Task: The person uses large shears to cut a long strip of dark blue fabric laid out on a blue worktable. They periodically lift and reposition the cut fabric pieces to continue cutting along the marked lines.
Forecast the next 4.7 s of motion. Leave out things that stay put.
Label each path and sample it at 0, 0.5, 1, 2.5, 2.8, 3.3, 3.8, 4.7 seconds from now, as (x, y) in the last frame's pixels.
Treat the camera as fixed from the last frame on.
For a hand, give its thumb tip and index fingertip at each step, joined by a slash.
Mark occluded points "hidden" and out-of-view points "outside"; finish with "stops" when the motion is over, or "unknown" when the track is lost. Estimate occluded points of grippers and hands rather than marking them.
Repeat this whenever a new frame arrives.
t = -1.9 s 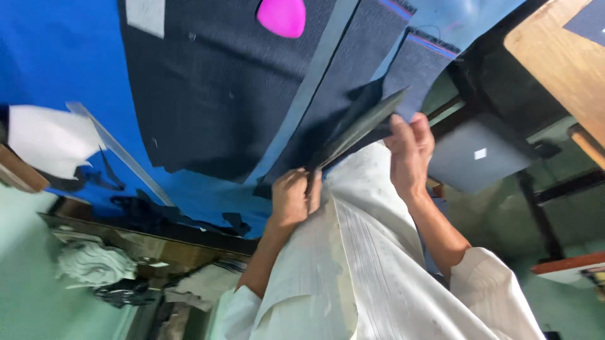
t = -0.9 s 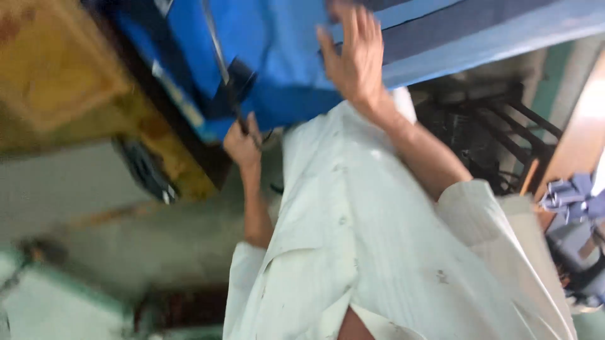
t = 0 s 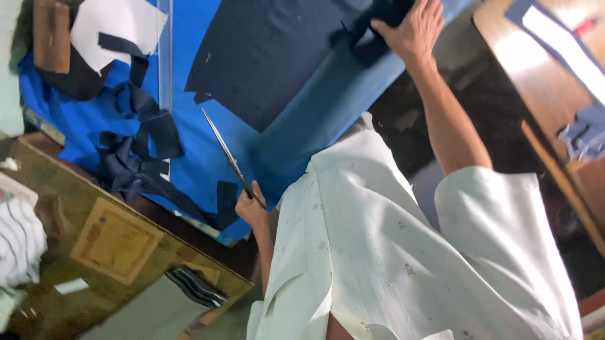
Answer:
large metal shears: (233, 162) (205, 152) (210, 153) (216, 166) stops
short dark blue fabric strip: hidden hidden hidden hidden (132, 199) (265, 144) (310, 110) (321, 99)
left hand: (254, 181)/(257, 200) (239, 158)/(253, 173) (249, 163)/(245, 166) (112, 185)/(104, 182) (113, 203)/(129, 196) (269, 168)/(275, 163) (205, 166)/(192, 161) (284, 153)/(283, 148)
right hand: (376, 19)/outside outside (504, 38)/(511, 27) (284, 164)/(291, 154) (257, 165)/(263, 167) (281, 148)/(285, 154) (326, 103)/(332, 98) (376, 73)/(351, 66)

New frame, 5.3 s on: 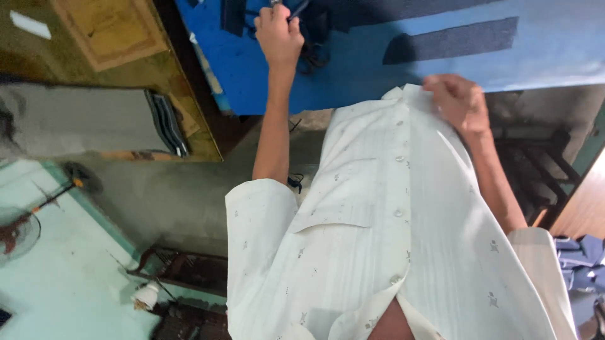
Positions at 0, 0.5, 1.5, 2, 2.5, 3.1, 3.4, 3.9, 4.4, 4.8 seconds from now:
large metal shears: (278, 20) (278, 20) (278, 20) (278, 20) (278, 20) (278, 20) (278, 20) (278, 20) (289, 39) (292, 39)
short dark blue fabric strip: (298, 11) (378, 46) (438, 38) (439, 52) (427, 54) (441, 52) stops
left hand: (296, 15)/(289, 18) (345, 80)/(351, 82) (390, 44)/(394, 40) (387, 62)/(400, 60) (384, 60)/(403, 49) (374, 65)/(399, 57) (370, 65)/(386, 62) (293, 60)/(301, 51) (297, 65)/(296, 53) (311, 64)/(300, 51)
right hand: (432, 78)/(425, 87) (391, 34)/(387, 50) (499, 32)/(516, 43) (521, 53)/(496, 48) (466, 68)/(458, 44) (488, 71)/(490, 54) (471, 70)/(475, 56) (484, 65)/(468, 49) (414, 68)/(394, 61) (475, 75)/(456, 64)

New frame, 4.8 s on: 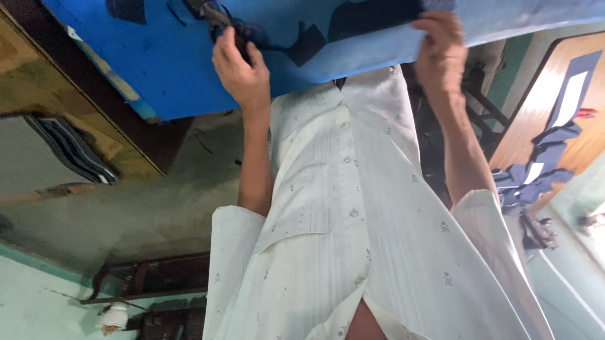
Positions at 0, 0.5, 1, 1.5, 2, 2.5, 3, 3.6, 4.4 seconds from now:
large metal shears: (216, 15) (229, 46) (241, 73) (237, 66) (233, 59) (429, 84) (443, 101) (443, 87) (426, 78)
short dark blue fabric strip: (388, 15) (398, 6) (398, 6) (398, 6) (398, 6) (398, 6) (398, 6) (398, 6) (393, 9)
small dark fabric scrap with thin tail: (306, 45) (306, 45) (290, 58) hidden hidden hidden hidden hidden hidden
left hand: (248, 45)/(231, 31) (241, 55)/(232, 50) (281, 62)/(277, 55) unknown
right hand: (430, 39)/(410, 28) outside (435, 44)/(426, 43) (475, 39)/(475, 23) outside outside outside (479, 1)/(461, 9) outside

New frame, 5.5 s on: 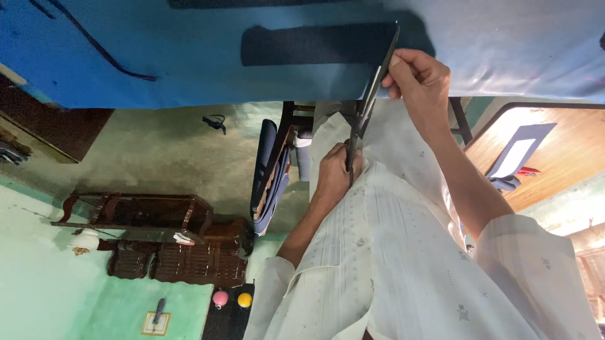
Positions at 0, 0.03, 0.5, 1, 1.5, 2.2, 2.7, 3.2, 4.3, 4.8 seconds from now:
large metal shears: (362, 113) (361, 114) (361, 113) (347, 130) (259, 141) (272, 141) (275, 138) (265, 114) (262, 135) (263, 114)
short dark blue fabric strip: (319, 45) (319, 46) (318, 45) (314, 40) (314, 40) (311, 48) (303, 59) stops
left hand: (359, 153)/(354, 161) (359, 154)/(354, 161) (359, 149)/(353, 163) (333, 165)/(324, 168) (260, 182)/(250, 195) (280, 179)/(279, 190) (285, 179)/(283, 190) (272, 155)/(274, 161) (266, 173)/(267, 181) (268, 155)/(271, 159)
right hand: (395, 59)/(385, 60) (395, 59)/(385, 60) (394, 59)/(385, 59) (395, 140)/(407, 143) (266, 76)/(335, 44) (261, 52)/(328, 30) (293, 99)/(302, 63) (289, 87)/(293, 60) (291, 90)/(294, 61) (292, 92)/(296, 64)

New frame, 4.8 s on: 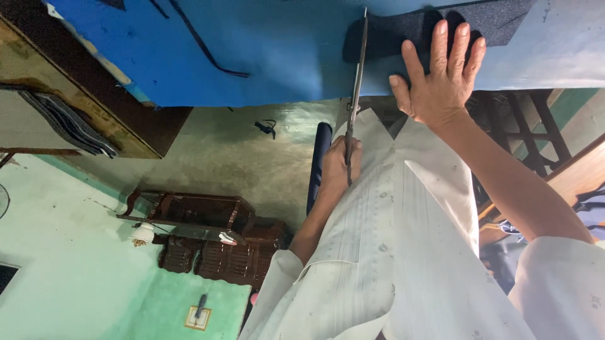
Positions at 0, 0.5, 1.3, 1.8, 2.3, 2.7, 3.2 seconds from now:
large metal shears: (354, 104) (333, 112) (270, 64) (266, 49) stops
short dark blue fabric strip: (435, 30) (435, 30) (435, 30) (430, 46) (427, 48) (430, 52) (460, 55)
small rounded dark fabric offcut: (352, 42) (327, 40) (294, 47) stops
left hand: (357, 146)/(358, 152) (341, 149)/(335, 164) (233, 92)/(213, 87) (233, 79)/(215, 72) (234, 79)/(214, 76) (235, 76)/(216, 75) (229, 81)/(217, 72)
right hand: (393, 78)/(406, 45) (389, 79)/(405, 44) (367, 93)/(339, 77) (378, 70)/(373, 67) (365, 54)/(359, 61) (371, 55)/(355, 64) (401, 86)/(400, 63)

